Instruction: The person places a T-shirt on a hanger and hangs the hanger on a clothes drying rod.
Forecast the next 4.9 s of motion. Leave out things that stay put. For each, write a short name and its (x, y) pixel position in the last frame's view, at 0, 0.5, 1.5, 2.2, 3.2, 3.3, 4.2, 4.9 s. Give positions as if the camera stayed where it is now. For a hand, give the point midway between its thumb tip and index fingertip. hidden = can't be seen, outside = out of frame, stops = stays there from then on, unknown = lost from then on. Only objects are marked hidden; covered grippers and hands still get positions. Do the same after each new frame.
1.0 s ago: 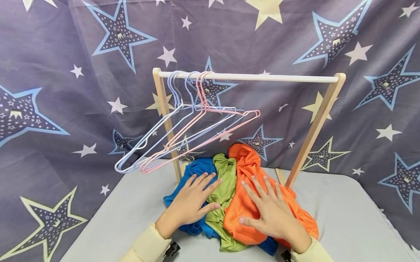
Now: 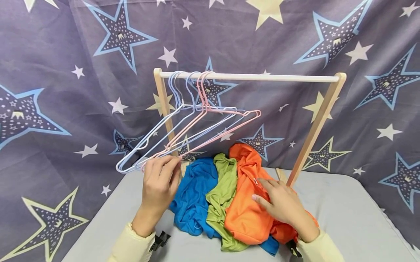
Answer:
pink wire hanger: (206, 123) (205, 123) (211, 123) (220, 123) (227, 144) (227, 148) (222, 151) (226, 158)
left hand: (176, 160) (175, 144) (177, 134) (184, 130) (193, 158) (193, 161) (185, 163) (190, 170)
right hand: (249, 186) (248, 175) (247, 163) (246, 162) (255, 154) (257, 153) (263, 143) (263, 141)

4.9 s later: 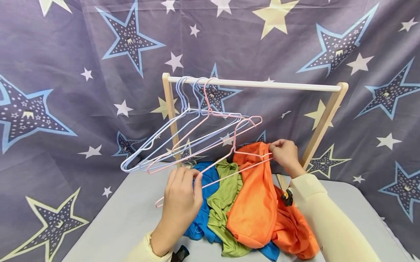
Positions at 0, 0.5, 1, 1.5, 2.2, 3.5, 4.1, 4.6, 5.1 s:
pink wire hanger: (230, 163) (223, 160) (231, 164) (221, 160) (231, 162) (225, 159) (227, 160) stops
right hand: (265, 146) (268, 144) (270, 141) (271, 145) (255, 147) (245, 151) (235, 149) (248, 144) (245, 152)

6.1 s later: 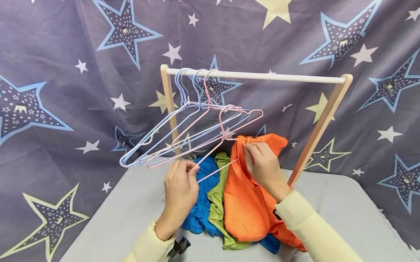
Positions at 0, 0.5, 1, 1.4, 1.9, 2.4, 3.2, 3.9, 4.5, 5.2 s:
pink wire hanger: (225, 152) (225, 152) (229, 156) (232, 155) (235, 152) (238, 152) (241, 152) (248, 152) (261, 147) (270, 144)
orange T-shirt: (254, 196) (258, 197) (257, 199) (258, 199) (260, 199) (267, 201) (267, 200) (264, 199) (263, 197) (259, 194)
left hand: (192, 166) (191, 166) (195, 166) (200, 163) (232, 180) (257, 192) (254, 200) (231, 201) (224, 188) (204, 177)
right hand: (241, 147) (240, 140) (234, 145) (236, 144) (239, 142) (240, 141) (243, 141) (249, 140) (262, 138) (270, 135)

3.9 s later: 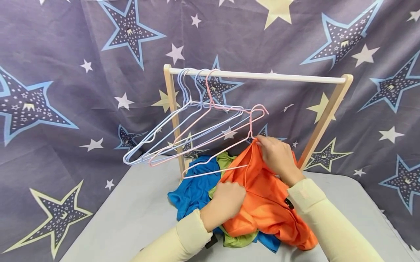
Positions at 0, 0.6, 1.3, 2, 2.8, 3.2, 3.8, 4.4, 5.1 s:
pink wire hanger: (249, 151) (262, 147) (271, 143) (274, 138) (271, 140) (273, 142) (266, 143) (253, 148) (252, 148)
orange T-shirt: (264, 198) (263, 196) (259, 193) (254, 189) (255, 194) (253, 194) (251, 195) (246, 198) (243, 197)
left hand: (232, 199) (225, 187) (206, 175) (200, 157) (209, 147) (201, 150) (194, 149) (209, 150) (194, 155)
right hand: (251, 140) (263, 137) (271, 135) (274, 132) (273, 135) (274, 136) (267, 138) (257, 141) (256, 139)

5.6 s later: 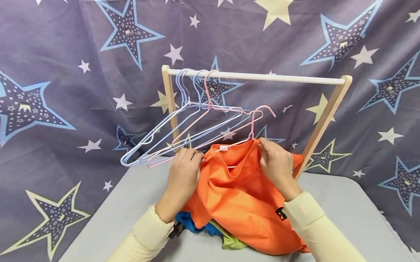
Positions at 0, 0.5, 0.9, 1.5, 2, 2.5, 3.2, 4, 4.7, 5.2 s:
pink wire hanger: (249, 151) (239, 153) (236, 157) (232, 156) (231, 155) (231, 157) (229, 156) (225, 155) (225, 155) (231, 159)
left hand: (197, 157) (202, 153) (208, 156) (203, 156) (202, 155) (202, 156) (199, 156) (195, 155) (196, 156) (201, 157)
right hand: (254, 141) (244, 144) (241, 147) (243, 149) (253, 151) (258, 154) (266, 156) (278, 154) (283, 153) (257, 160)

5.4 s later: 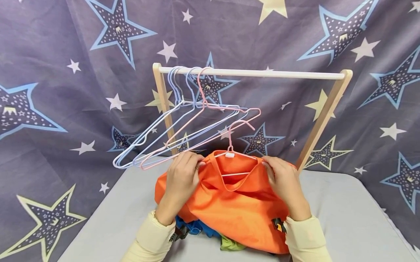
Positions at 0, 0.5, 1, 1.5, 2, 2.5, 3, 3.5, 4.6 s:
pink wire hanger: (231, 161) (231, 162) (237, 160) (246, 155) (254, 150) (246, 154) (241, 151) (236, 146) (241, 148)
orange T-shirt: (232, 204) (231, 204) (233, 202) (235, 200) (232, 196) (232, 200) (232, 197) (232, 193) (233, 197)
left hand: (198, 159) (200, 160) (199, 161) (191, 159) (178, 154) (178, 158) (173, 152) (168, 149) (168, 158)
right hand: (256, 161) (256, 164) (262, 159) (270, 156) (276, 153) (269, 156) (269, 160) (282, 152) (287, 156)

